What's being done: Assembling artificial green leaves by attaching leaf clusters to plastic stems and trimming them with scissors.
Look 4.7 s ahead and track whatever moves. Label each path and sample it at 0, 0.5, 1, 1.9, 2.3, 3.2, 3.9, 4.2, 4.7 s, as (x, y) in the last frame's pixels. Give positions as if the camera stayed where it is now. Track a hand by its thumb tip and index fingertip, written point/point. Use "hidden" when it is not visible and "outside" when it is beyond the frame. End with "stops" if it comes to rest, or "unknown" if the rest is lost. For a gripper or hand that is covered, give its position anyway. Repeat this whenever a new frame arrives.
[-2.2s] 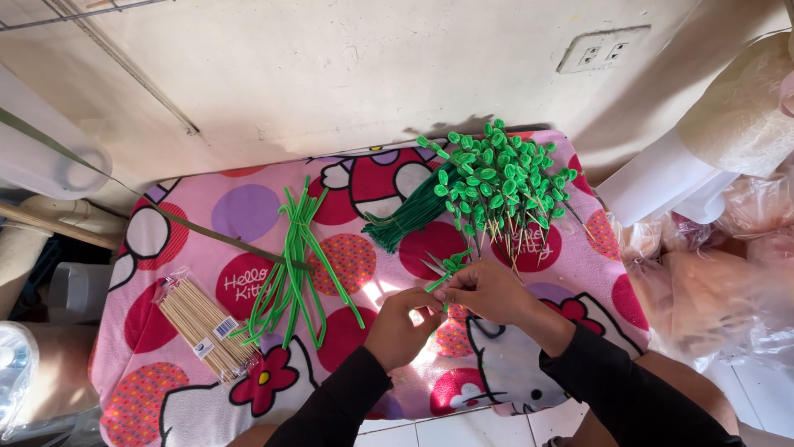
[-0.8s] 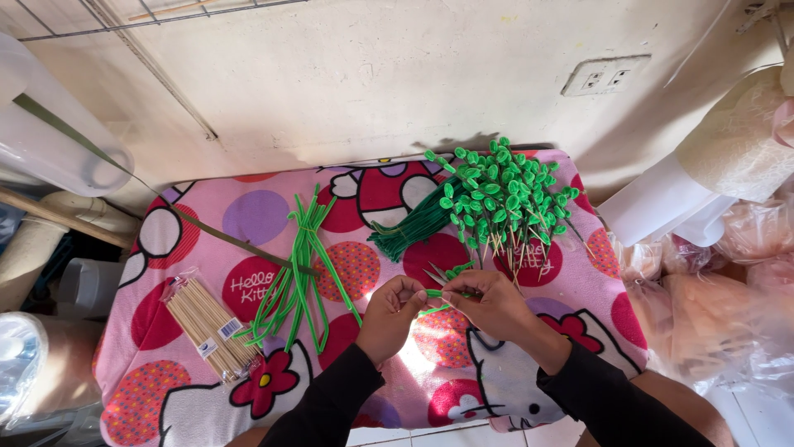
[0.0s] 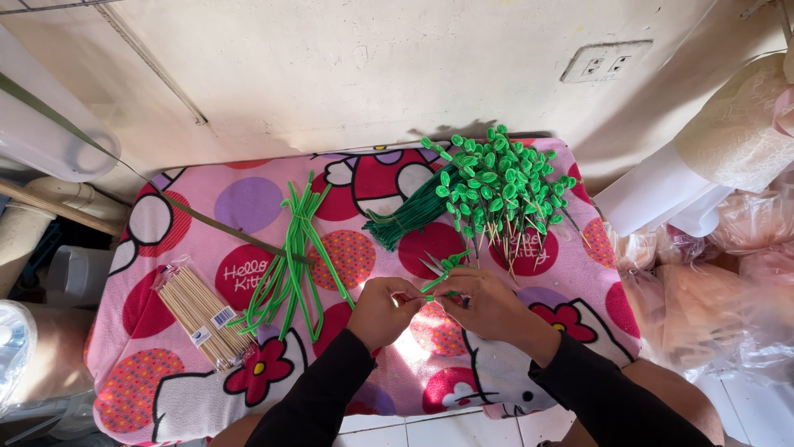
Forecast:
light green pipe cleaner: (431, 298) (427, 296) (430, 290) (425, 297) (428, 305) (430, 308) (439, 280) (438, 286) (445, 296)
left hand: (422, 304)/(425, 299) (420, 301)/(424, 296) (429, 290)/(429, 279) (421, 303)/(424, 300) (424, 316)/(431, 308) (422, 309)/(425, 306) (438, 302)/(436, 283) (439, 295)/(446, 285) (431, 313)/(436, 312)
right hand: (442, 300)/(436, 299) (439, 296)/(431, 296) (443, 290)/(436, 287) (438, 304)/(438, 304) (443, 303)/(439, 299) (439, 315)/(430, 300) (445, 283)/(443, 287) (444, 292)/(444, 292) (443, 310)/(444, 311)

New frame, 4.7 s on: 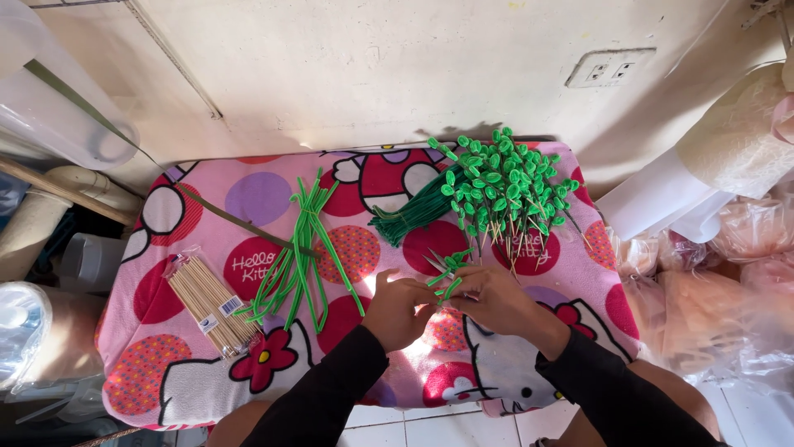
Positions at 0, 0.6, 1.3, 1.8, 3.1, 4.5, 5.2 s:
light green pipe cleaner: (447, 291) (443, 296) (439, 264) (430, 270) (432, 278) (430, 287) (430, 285)
left hand: (433, 308)/(438, 307) (429, 307)/(434, 309) (449, 275)/(445, 257) (434, 271)/(431, 268) (434, 285)/(433, 280) (416, 288)/(425, 283) (419, 287)/(430, 280)
right hand: (445, 304)/(446, 305) (443, 305)/(448, 305) (447, 265)/(441, 265) (436, 275)/(434, 278) (434, 280)/(433, 284) (439, 276)/(445, 290) (440, 281)/(435, 270)

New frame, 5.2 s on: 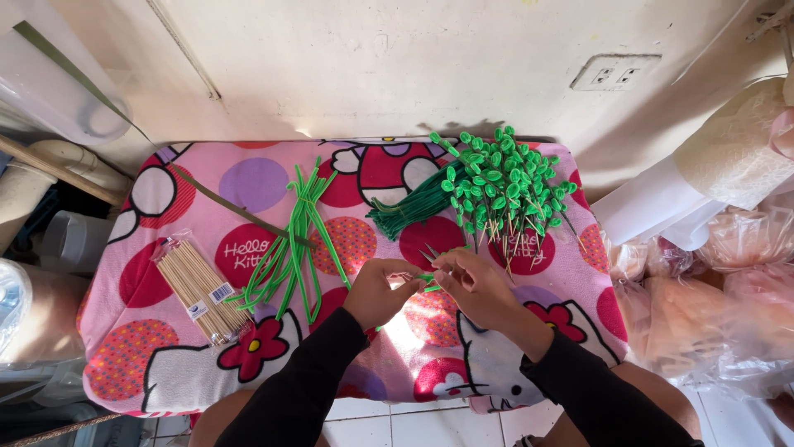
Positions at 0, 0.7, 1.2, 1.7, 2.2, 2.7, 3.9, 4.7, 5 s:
light green pipe cleaner: (428, 281) (427, 281) (429, 289) (428, 291) (426, 287) (424, 285) (426, 298) (434, 302) (431, 296)
left hand: (417, 282)/(428, 275) (419, 286)/(425, 279) (420, 295)/(428, 292) (417, 297)/(421, 294) (415, 293)/(421, 292) (416, 290)/(421, 288) (426, 309)/(433, 289) (435, 308)/(439, 302) (427, 301)/(432, 300)
right hand: (438, 276)/(434, 266) (437, 283)/(432, 276) (434, 293)/(432, 282) (441, 300)/(448, 308) (436, 289)/(435, 297) (436, 290)/(432, 299) (436, 293)/(440, 291) stops

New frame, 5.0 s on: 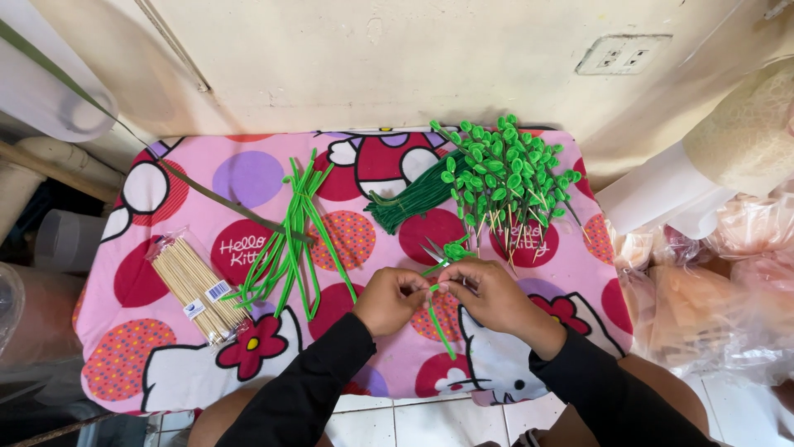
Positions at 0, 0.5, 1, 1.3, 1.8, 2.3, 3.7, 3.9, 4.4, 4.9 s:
light green pipe cleaner: (433, 292) (433, 271) (438, 274) (438, 280) (439, 288) (446, 283) (435, 282) (435, 291) stops
left hand: (429, 296)/(434, 295) (428, 270)/(431, 265) (431, 275)/(434, 273) (428, 285)/(427, 286) (432, 290)/(432, 299) (429, 274)/(424, 300) (427, 285)/(431, 283) (426, 294)/(431, 291) (433, 297)/(439, 292) (427, 290)/(431, 288)
right hand: (439, 288)/(436, 284) (442, 277)/(438, 272) (448, 274)/(446, 272) (454, 282)/(448, 280) (449, 289)/(442, 287) (462, 289)/(459, 291) (450, 285)/(443, 282) (446, 289)/(441, 286) (445, 299)/(440, 294) (440, 299)/(433, 282)

